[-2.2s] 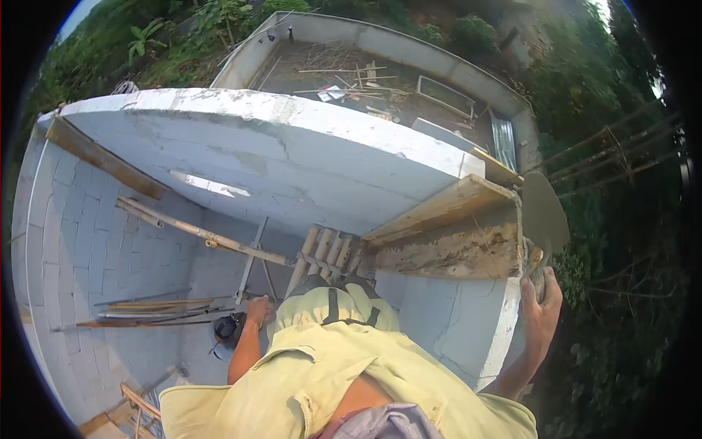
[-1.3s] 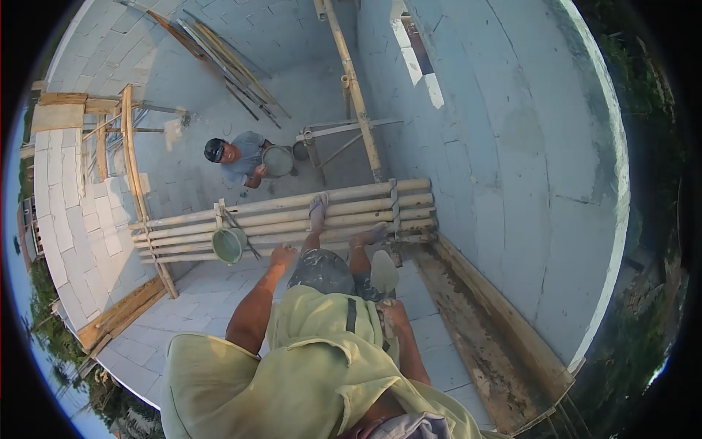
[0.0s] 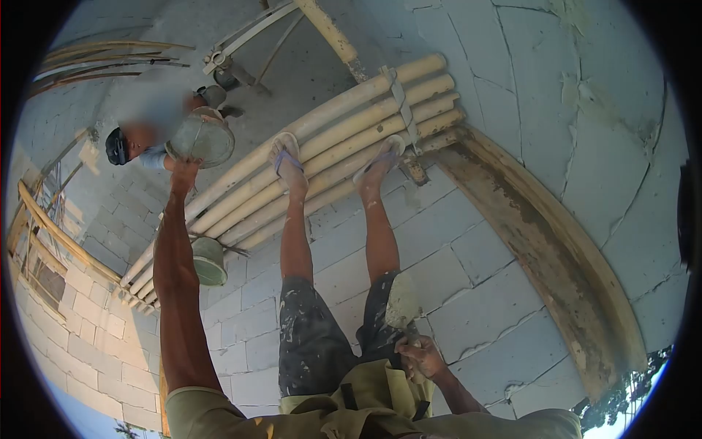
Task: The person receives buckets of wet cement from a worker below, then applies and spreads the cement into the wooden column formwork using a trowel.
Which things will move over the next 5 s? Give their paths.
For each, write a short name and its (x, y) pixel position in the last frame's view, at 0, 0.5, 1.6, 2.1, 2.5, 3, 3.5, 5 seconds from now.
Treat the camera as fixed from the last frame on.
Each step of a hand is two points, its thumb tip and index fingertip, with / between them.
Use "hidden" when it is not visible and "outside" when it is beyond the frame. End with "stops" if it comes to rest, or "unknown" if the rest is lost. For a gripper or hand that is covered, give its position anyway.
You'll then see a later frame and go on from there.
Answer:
steel trowel with wooden handle: (404, 313) (411, 313) (443, 303) (434, 307) (422, 310) (409, 312) (401, 311) (415, 309)
orange bucket heavily coated in cement: (202, 139) (265, 134) (441, 109) (435, 107) stops
whitish bucket with orange rim: (226, 77) (226, 77) (226, 77) (226, 77) (226, 77) (226, 77) (226, 77) (208, 148)
left hand: (198, 157)/(197, 155) (270, 150)/(261, 165) (443, 113)/(422, 107) (329, 173)/(317, 175) (294, 162)/(287, 161) (271, 169)/(265, 169) (241, 167)/(235, 168) (210, 172)/(201, 177)
right hand: (400, 345)/(399, 348) (410, 346)/(409, 348) (443, 331)/(440, 336) (434, 335)/(431, 339) (422, 339)/(420, 342) (410, 342)/(407, 346) (403, 343)/(401, 346) (403, 344)/(402, 345)

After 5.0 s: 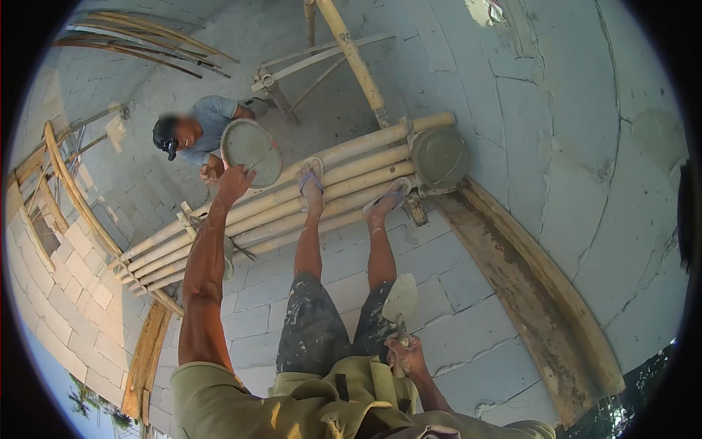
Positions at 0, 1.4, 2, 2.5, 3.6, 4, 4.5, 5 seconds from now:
whitish bucket with orange rim: (251, 154) outside (592, 435) hidden hidden hidden hidden hidden
left hand: (255, 171)/(245, 173) (585, 414)/(582, 400) (604, 429)/(599, 417) unknown

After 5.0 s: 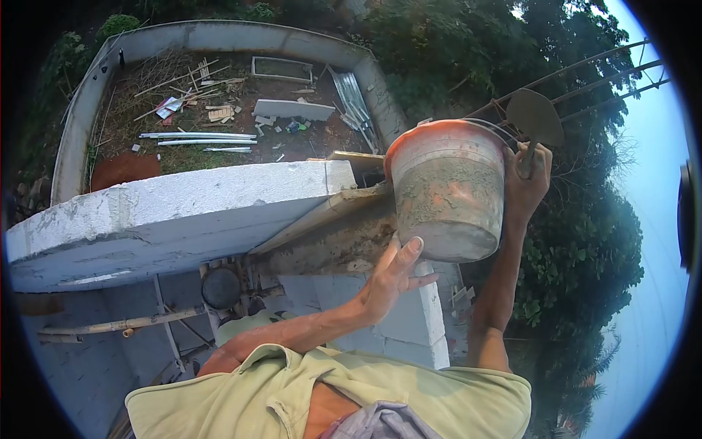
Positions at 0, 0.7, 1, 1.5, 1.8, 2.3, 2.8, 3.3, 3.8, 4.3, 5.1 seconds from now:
steel trowel with wooden handle: (533, 127) (533, 119) (528, 121) (535, 120) (535, 128) (534, 132) (527, 131) (587, 168) (604, 269) (175, 376) (209, 341)
whitish bucket with orange rim: (448, 191) (448, 193) (446, 193) (449, 191) (452, 192) (451, 192) (452, 192) (471, 213) (367, 318) (217, 355) (187, 366)
right hand: (511, 151)/(524, 146) (512, 147)/(525, 148) (513, 149)/(524, 149) (517, 149)/(526, 151) (522, 158)/(531, 161) (521, 162)/(530, 166) (518, 162)/(527, 166) (539, 188)/(543, 193) (576, 307)/(566, 285) (220, 393)/(223, 381) (216, 337)/(212, 329)

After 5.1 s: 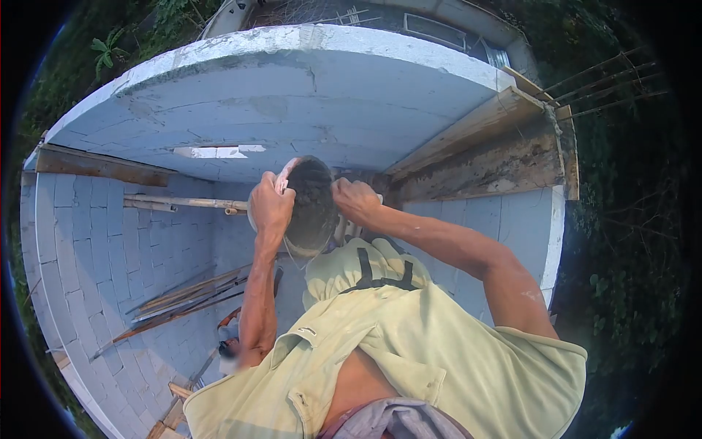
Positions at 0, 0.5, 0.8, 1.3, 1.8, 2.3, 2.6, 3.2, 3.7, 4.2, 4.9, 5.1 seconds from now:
steel trowel with wooden handle: (335, 198) (337, 219) (357, 201) (598, 141) (540, 127) (378, 155) (381, 147) (392, 202) (520, 153) (594, 142) (471, 150) (412, 141)
whitish bucket with orange rim: (303, 206) (333, 193) (346, 177) (365, 183) (370, 168) (378, 163) (370, 167) (403, 171) (417, 156) (400, 154) (396, 157) (417, 160)
left hand: (288, 190)/(278, 186) (313, 188)/(303, 188) (300, 173)/(295, 170) (326, 172)/(319, 170) (334, 159)/(326, 155) (356, 155)/(347, 152) (356, 163)/(345, 159) (382, 178)/(375, 174) (373, 151)/(366, 144) (356, 150)/(349, 143) (355, 153)/(348, 146) (375, 156)/(371, 147)
right hand: (345, 196)/(344, 187) (345, 223)/(357, 228) (383, 214)/(388, 227) (588, 169)/(580, 165) (540, 183)/(549, 166) (405, 193)/(406, 176) (397, 189)/(400, 176) (408, 207)/(395, 219) (538, 200)/(513, 185) (577, 168)/(584, 165) (498, 201)/(503, 179) (424, 192)/(429, 174)

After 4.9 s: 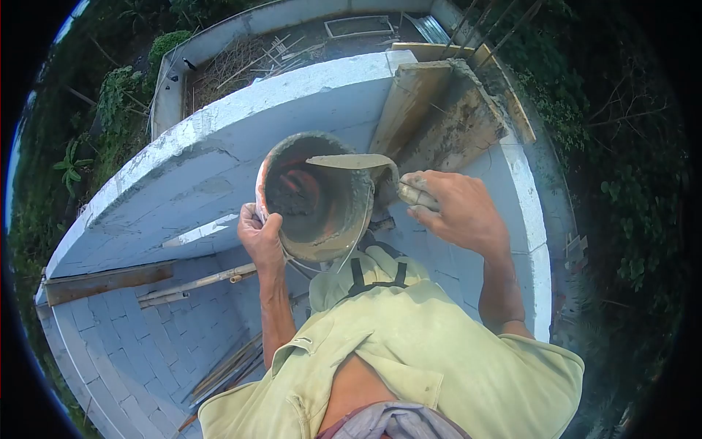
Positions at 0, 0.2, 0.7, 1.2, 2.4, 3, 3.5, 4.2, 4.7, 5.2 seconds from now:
steel trowel with wooden handle: (367, 164) (324, 174) (312, 184) (323, 211) (345, 200) (323, 225) (514, 81) (498, 86) (335, 228) (365, 258)
whitish bucket with orange rim: (314, 198) (331, 193) (311, 200) (315, 200) (310, 189) (324, 200) (305, 219) (271, 278) (287, 305) (304, 309)
left hand: (276, 211)/(266, 209) (291, 208)/(281, 204) (281, 214)/(271, 215) (290, 211)/(280, 216) (306, 217)/(295, 221) (303, 224)/(292, 226) (277, 237)/(270, 231) (261, 289)/(258, 293) (283, 313)/(282, 316) (304, 320)/(300, 325)
right hand: (419, 200)/(418, 174) (357, 215)/(353, 196) (350, 223)/(347, 208) (354, 228)/(353, 215) (348, 213)/(356, 201) (352, 231)/(339, 246) (512, 143)/(487, 125) (498, 126)/(511, 111) (351, 259)/(360, 255) (374, 282)/(378, 280)

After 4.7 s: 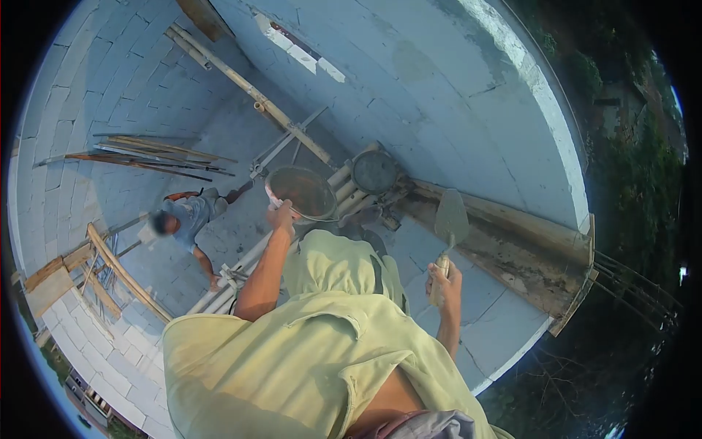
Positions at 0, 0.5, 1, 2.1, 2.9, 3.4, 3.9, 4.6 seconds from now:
steel trowel with wooden handle: (450, 230) (399, 249) (390, 185) (387, 169) (559, 292) hidden (667, 316) (629, 373)
orange bucket heavily coated in cement: (374, 172) (374, 172) (374, 172) (363, 177) (427, 262) (576, 304) (581, 303) (579, 313)
whitish bucket with orange rim: (301, 195) (292, 206) (290, 245) (301, 233) hidden hidden hidden hidden
left hand: (289, 197)/(284, 196) (281, 213)/(273, 211) (284, 244)/(284, 238) (301, 245)/(299, 236) (400, 225)/(413, 234) (576, 282)/(576, 293) (597, 290)/(588, 301) (595, 262)/(577, 280)
right hand: (431, 261)/(435, 266) (383, 271)/(386, 273) (380, 206)/(380, 203) (372, 179)/(377, 177) (520, 344)/(525, 330) unknown

